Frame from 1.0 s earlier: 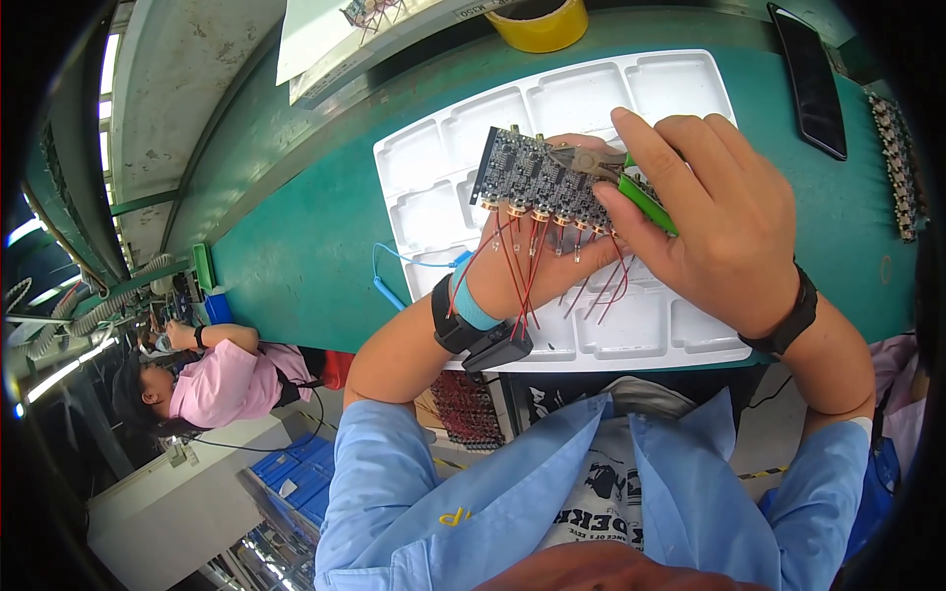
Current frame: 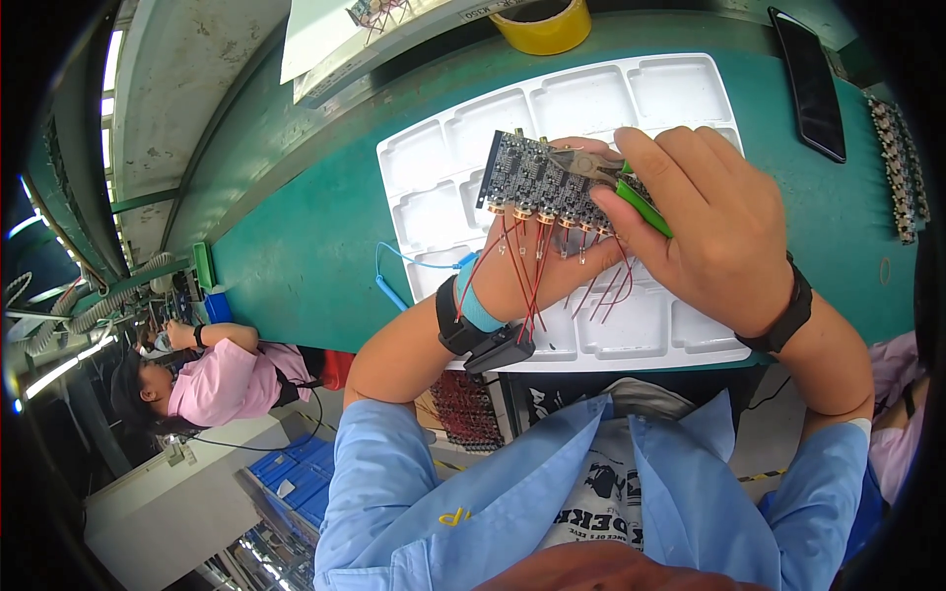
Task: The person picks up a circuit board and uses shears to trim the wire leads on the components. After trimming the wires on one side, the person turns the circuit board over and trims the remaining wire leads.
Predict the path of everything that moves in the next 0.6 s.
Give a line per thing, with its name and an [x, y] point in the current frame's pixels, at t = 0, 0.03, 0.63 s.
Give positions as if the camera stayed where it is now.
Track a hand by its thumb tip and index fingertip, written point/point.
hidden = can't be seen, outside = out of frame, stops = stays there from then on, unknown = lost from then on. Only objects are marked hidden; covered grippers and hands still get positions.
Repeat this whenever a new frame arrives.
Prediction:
left hand: [618, 250]/[608, 151] [618, 249]/[607, 151] [624, 268]/[621, 187]

